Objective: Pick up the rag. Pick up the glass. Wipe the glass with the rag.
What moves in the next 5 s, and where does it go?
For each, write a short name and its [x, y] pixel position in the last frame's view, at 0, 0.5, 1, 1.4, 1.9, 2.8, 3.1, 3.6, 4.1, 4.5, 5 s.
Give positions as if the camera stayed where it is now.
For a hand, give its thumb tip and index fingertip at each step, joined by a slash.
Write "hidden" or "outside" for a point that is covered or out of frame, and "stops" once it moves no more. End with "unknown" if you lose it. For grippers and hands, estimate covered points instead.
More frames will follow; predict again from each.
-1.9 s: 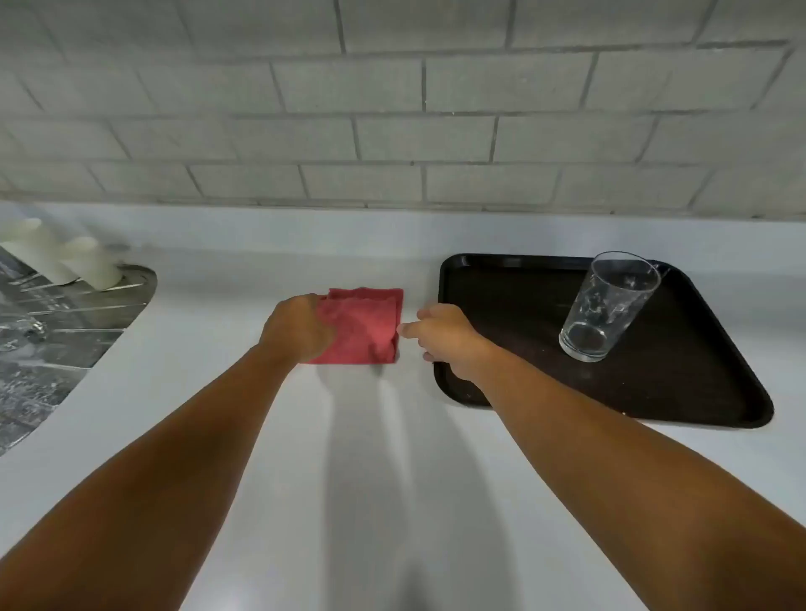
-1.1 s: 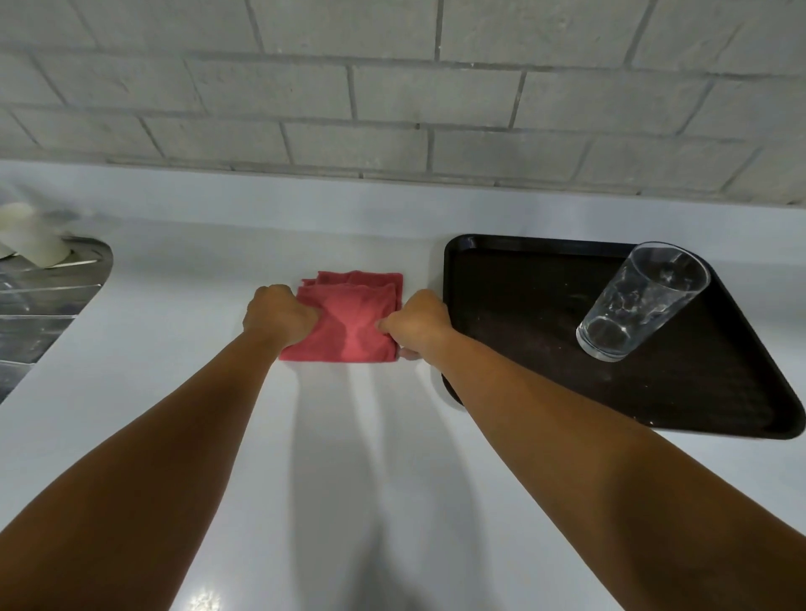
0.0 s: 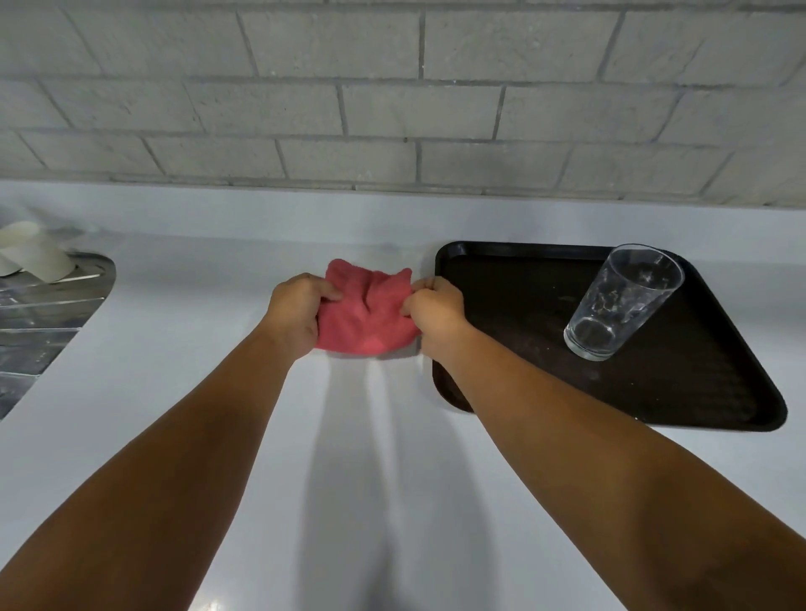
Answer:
pink-red rag: [366, 310] [455, 311] [611, 375] [725, 401] [740, 360] [670, 335] [654, 340] [655, 320] [704, 274] [720, 268] [712, 292]
clear drinking glass: [621, 304] [621, 304] [621, 304] [621, 304] [621, 304] [620, 301] [614, 296] [634, 291] [666, 247] [672, 234] [665, 252]
left hand: [338, 302]/[339, 288] [419, 293]/[443, 273] [584, 356]/[598, 329] [721, 389]/[718, 362] [636, 302]/[598, 300] [654, 303]/[613, 273] [646, 284]/[610, 269] [680, 235]/[623, 249] [714, 172]/[658, 207] [702, 148]/[662, 197] [726, 185]/[668, 210]
right hand: [410, 311]/[409, 290] [490, 289]/[482, 288] [656, 370]/[621, 363] [757, 381]/[722, 374] [764, 329]/[789, 312] [678, 290]/[678, 269] [652, 297]/[661, 260] [675, 270]/[688, 244] [743, 220]/[732, 188] [748, 211]/[770, 151] [732, 232]/[767, 167]

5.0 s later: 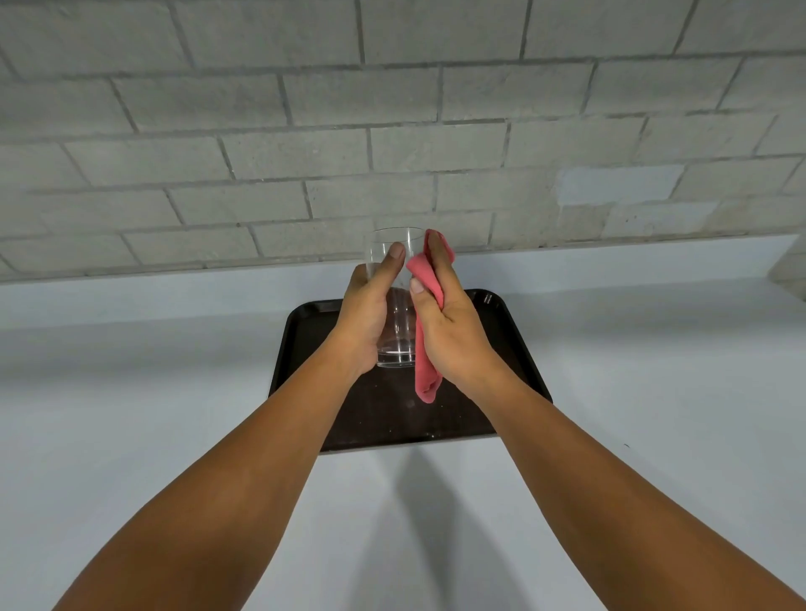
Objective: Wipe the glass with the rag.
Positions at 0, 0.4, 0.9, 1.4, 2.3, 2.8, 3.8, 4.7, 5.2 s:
pink-red rag: [422, 325] [420, 355] [428, 342] [428, 335] [428, 332] [447, 340] [455, 350] [458, 330] [467, 337]
clear drinking glass: [397, 299] [401, 323] [403, 318] [403, 318] [409, 310] [422, 321] [436, 318] [438, 327] [442, 323]
left hand: [405, 249]/[408, 266] [403, 275]/[425, 301] [393, 269]/[433, 299] [387, 267]/[428, 294] [391, 260]/[429, 289] [410, 274]/[443, 297] [443, 284]/[413, 255] [432, 283]/[418, 271] [435, 280]/[424, 264]
right hand: [413, 281]/[431, 234] [414, 302]/[429, 256] [431, 288]/[440, 253] [426, 280]/[435, 246] [431, 280]/[442, 242] [452, 282]/[460, 250] [461, 320]/[473, 272] [457, 279]/[464, 235] [465, 293]/[472, 249]

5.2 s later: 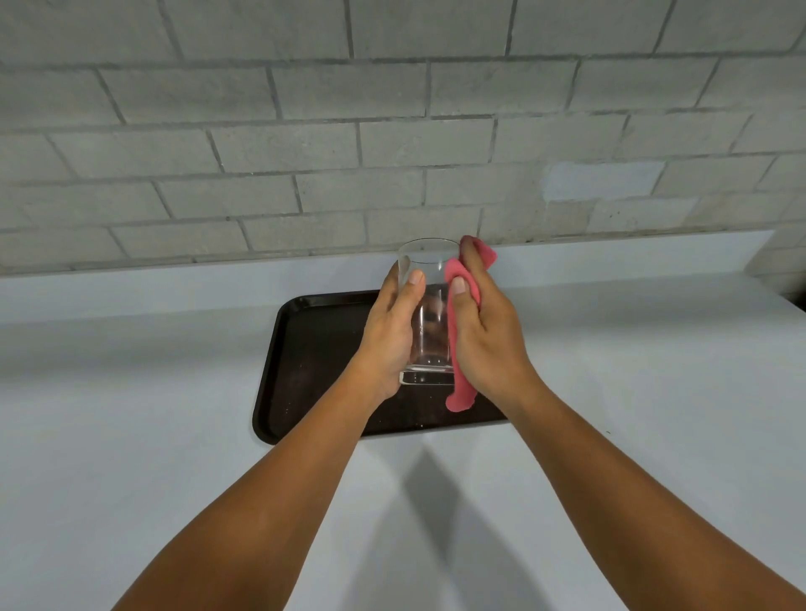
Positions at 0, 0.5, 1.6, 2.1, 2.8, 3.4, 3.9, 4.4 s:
pink-red rag: [453, 325] [447, 320] [463, 318] [454, 320] [469, 330] [452, 320] [464, 313] [451, 299]
clear drinking glass: [429, 312] [428, 309] [435, 305] [433, 303] [440, 312] [436, 294] [441, 298] [433, 291]
left hand: [423, 270]/[412, 256] [425, 266]/[414, 260] [428, 264]/[445, 273] [423, 262]/[445, 276] [431, 272]/[452, 286] [437, 259]/[444, 273] [438, 266]/[454, 284] [433, 263]/[451, 281]
right hand: [451, 283]/[458, 241] [448, 281]/[456, 237] [468, 264]/[476, 221] [457, 278]/[469, 229] [481, 274]/[490, 237] [456, 286]/[470, 237] [475, 270]/[482, 229] [443, 291]/[452, 234]

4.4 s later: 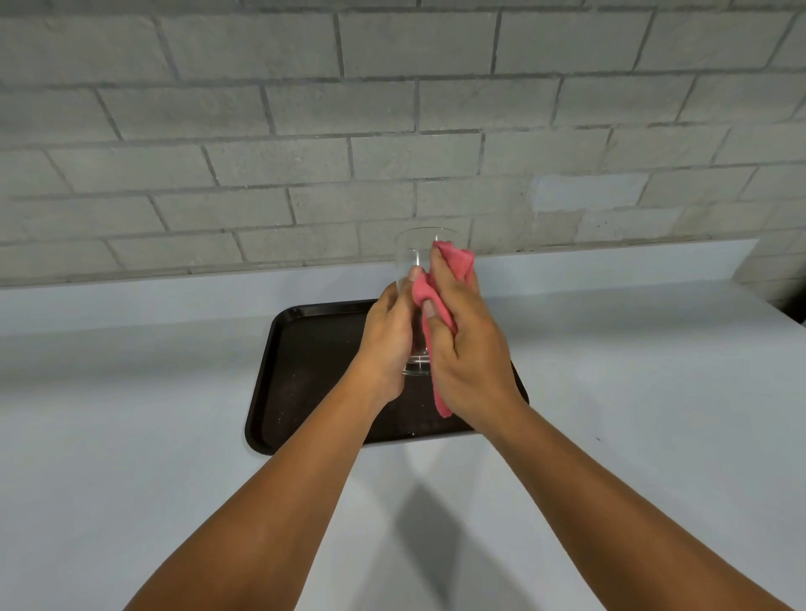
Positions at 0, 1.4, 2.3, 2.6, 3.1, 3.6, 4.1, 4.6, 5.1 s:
pink-red rag: [436, 309] [431, 330] [449, 328] [428, 317] [440, 326] [450, 328] [449, 331] [456, 322] [438, 327]
clear drinking glass: [421, 301] [414, 298] [427, 310] [417, 307] [423, 316] [426, 310] [426, 319] [426, 310] [417, 304]
right hand: [428, 302]/[436, 246] [426, 336]/[421, 280] [458, 274]/[470, 237] [421, 310]/[423, 257] [439, 286]/[451, 236] [462, 276]/[466, 233] [461, 280]/[469, 240] [461, 269]/[467, 228] [438, 293]/[443, 244]

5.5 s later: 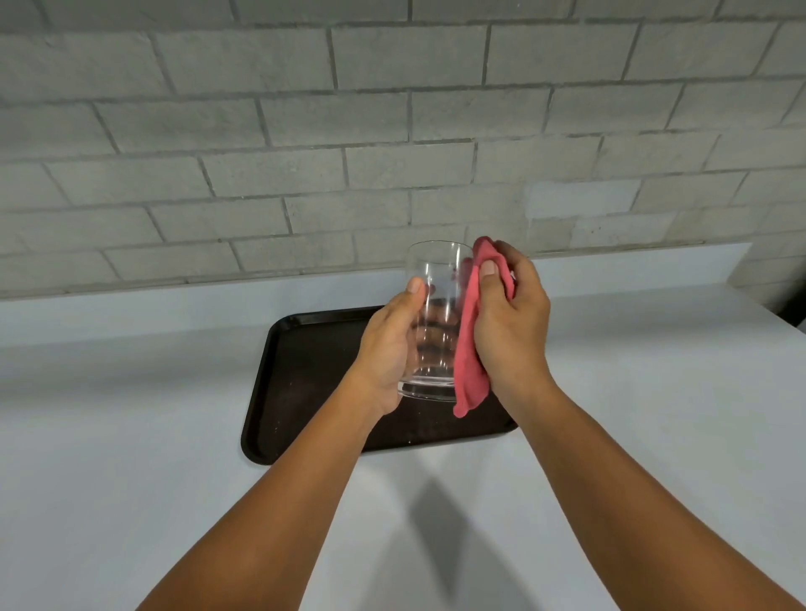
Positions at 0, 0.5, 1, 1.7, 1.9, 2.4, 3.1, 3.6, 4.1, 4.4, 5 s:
pink-red rag: [469, 328] [490, 334] [514, 342] [484, 337] [506, 334] [474, 317] [510, 341] [497, 343] [485, 342] [478, 336] [505, 328]
clear drinking glass: [435, 321] [462, 316] [480, 327] [461, 312] [474, 324] [456, 322] [473, 322] [464, 328] [457, 327] [450, 321] [472, 328]
left hand: [430, 283]/[448, 299] [450, 278]/[465, 291] [472, 291]/[483, 299] [453, 276]/[472, 295] [459, 282]/[483, 304] [445, 279]/[471, 300] [456, 285]/[484, 305] [472, 300]/[483, 304] [452, 295]/[469, 303] [440, 289]/[462, 299] [453, 295]/[478, 302]
right hand: [486, 260]/[486, 238] [504, 289]/[515, 253] [533, 291]/[538, 255] [500, 310]/[504, 264] [512, 290]/[516, 245] [474, 329]/[465, 278] [524, 294]/[524, 258] [514, 295]/[516, 261] [506, 304]/[513, 259] [478, 326]/[481, 275] [521, 272]/[528, 233]

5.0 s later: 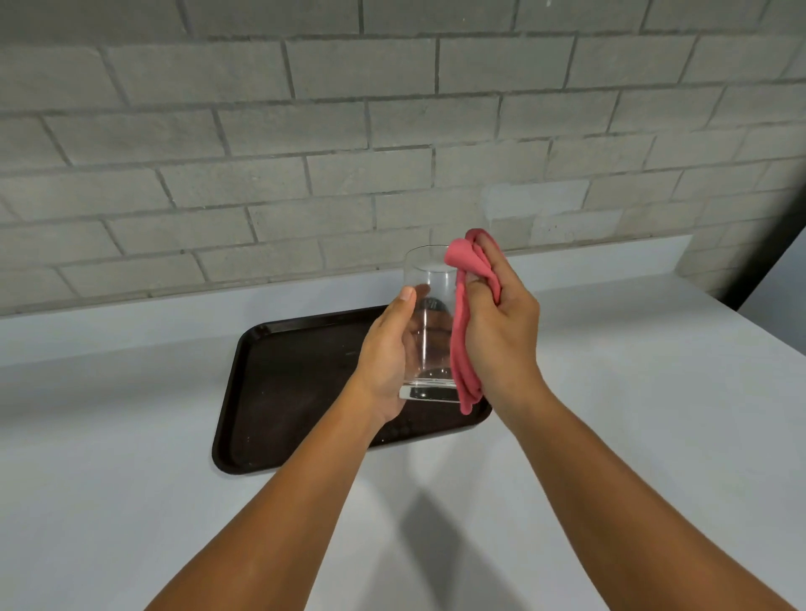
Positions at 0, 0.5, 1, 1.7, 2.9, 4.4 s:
pink-red rag: [462, 321] [460, 349] [453, 359] [449, 333] [464, 319] [455, 331]
clear drinking glass: [433, 324] [431, 329] [432, 321] [423, 309] [431, 317] [423, 313]
left hand: [413, 293]/[438, 299] [442, 308]/[430, 297] [431, 290]/[435, 290] [428, 279]/[438, 283] [424, 283]/[437, 284] [422, 286]/[441, 297]
right hand: [473, 268]/[479, 231] [473, 292]/[478, 259] [470, 301]/[476, 264] [466, 279]/[468, 239] [471, 266]/[474, 230] [472, 274]/[468, 248]

